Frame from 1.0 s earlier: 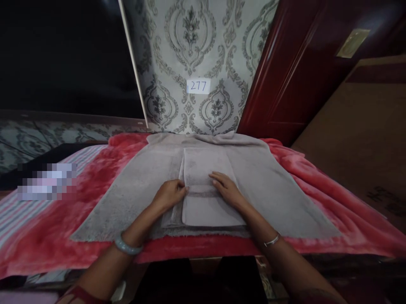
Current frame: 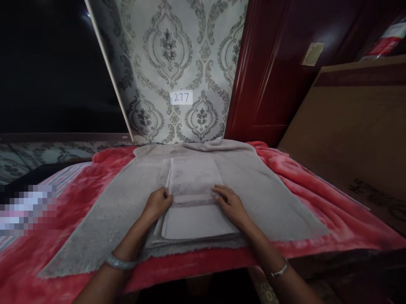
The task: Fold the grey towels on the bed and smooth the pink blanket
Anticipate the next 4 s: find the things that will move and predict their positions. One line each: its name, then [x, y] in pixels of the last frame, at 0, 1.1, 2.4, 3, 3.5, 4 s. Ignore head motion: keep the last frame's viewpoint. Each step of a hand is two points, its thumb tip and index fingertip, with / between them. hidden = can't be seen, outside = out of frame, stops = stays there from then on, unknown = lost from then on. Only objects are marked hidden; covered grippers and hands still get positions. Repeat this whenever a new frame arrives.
left hand: [169, 195]/[168, 198] [177, 159]/[174, 163] [189, 160]/[185, 162] [194, 160]/[186, 162] [192, 161]/[186, 159] [190, 159]/[188, 155]
right hand: [216, 195]/[210, 189] [183, 232]/[175, 206] [184, 229]/[176, 204] [184, 232]/[171, 221] [187, 231]/[174, 217] [200, 199]/[193, 189]

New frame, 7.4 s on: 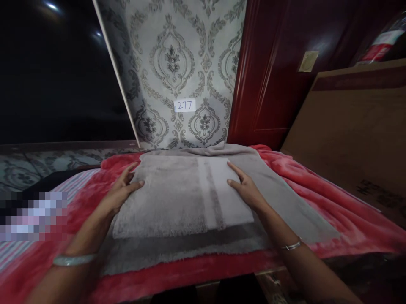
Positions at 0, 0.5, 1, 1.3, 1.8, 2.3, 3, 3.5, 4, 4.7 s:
folded grey towel with pale stripes: [185, 193] [187, 200] stops
left hand: [146, 180]/[140, 165] [154, 192]/[152, 184] [178, 178]/[174, 167] [183, 185]/[179, 175] [174, 182]/[169, 175] [172, 183]/[167, 178] [176, 199]/[171, 185] [175, 199]/[170, 186] unknown
right hand: [227, 181]/[226, 164] [224, 193]/[224, 180] [202, 173]/[205, 163] [201, 183]/[204, 174] [201, 183]/[204, 174] [203, 183]/[205, 175] [202, 199]/[203, 186] [204, 197]/[204, 186] [205, 198]/[203, 189] [175, 236]/[173, 240]

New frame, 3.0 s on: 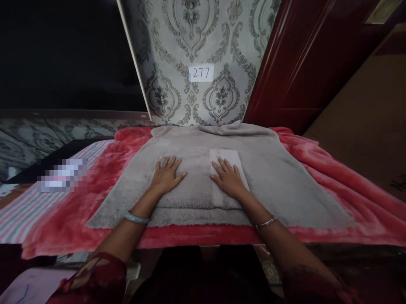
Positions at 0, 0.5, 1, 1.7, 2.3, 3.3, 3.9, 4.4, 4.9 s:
right hand: [211, 175]/[213, 163] [213, 174]/[214, 163] [215, 175]/[213, 167] [184, 205]/[182, 208] [187, 201]/[185, 205] [186, 197]/[187, 203] [210, 219]/[214, 225] [290, 262]/[277, 252] [233, 181]/[228, 176]

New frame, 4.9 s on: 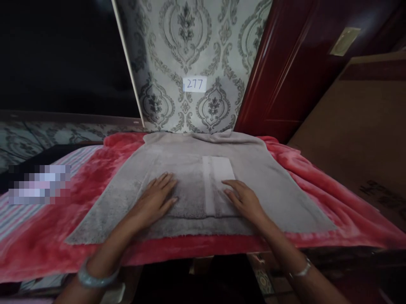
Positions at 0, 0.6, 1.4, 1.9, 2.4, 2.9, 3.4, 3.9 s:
folded grey towel with pale stripes: [192, 183] [192, 183] [192, 183] [192, 183] [190, 184] [190, 183] [190, 190] [188, 192]
left hand: [174, 198]/[178, 182] [177, 187]/[175, 172] unknown
right hand: [226, 189]/[220, 185] [213, 186]/[212, 176] [221, 186]/[223, 171] [231, 180]/[232, 170] [232, 179]/[231, 171] [226, 177]/[224, 173] [232, 182]/[227, 172] [221, 178]/[219, 176]

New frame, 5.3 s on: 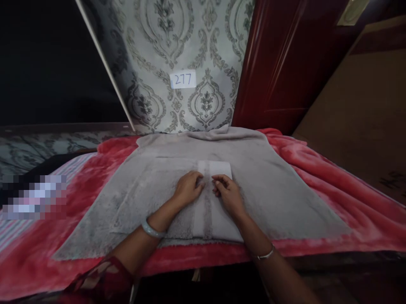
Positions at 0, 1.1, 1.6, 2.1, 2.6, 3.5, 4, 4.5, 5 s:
left hand: [202, 184]/[203, 178] [143, 188]/[141, 176] [141, 182]/[141, 187] [143, 175]/[141, 168] [184, 165]/[186, 158] stops
right hand: [214, 181]/[212, 179] [226, 195]/[225, 180] [228, 184]/[230, 173] [225, 180]/[226, 166] [201, 164]/[200, 165] [205, 166]/[202, 168] [203, 168]/[201, 170] [203, 166]/[202, 167] [205, 166]/[203, 167]

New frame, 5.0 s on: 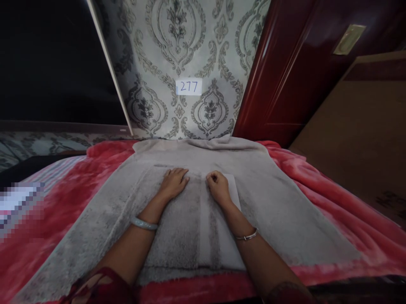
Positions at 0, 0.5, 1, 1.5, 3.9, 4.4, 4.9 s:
left hand: [187, 178]/[189, 171] [187, 178]/[189, 171] [187, 177]/[186, 170] [187, 176]/[183, 169] [150, 178]/[144, 183] [157, 172]/[149, 180] unknown
right hand: [208, 177]/[206, 179] [206, 180]/[205, 181] [210, 177]/[204, 175] [207, 180]/[203, 173] [225, 180]/[224, 178] [224, 176]/[227, 174] [225, 175]/[228, 174]

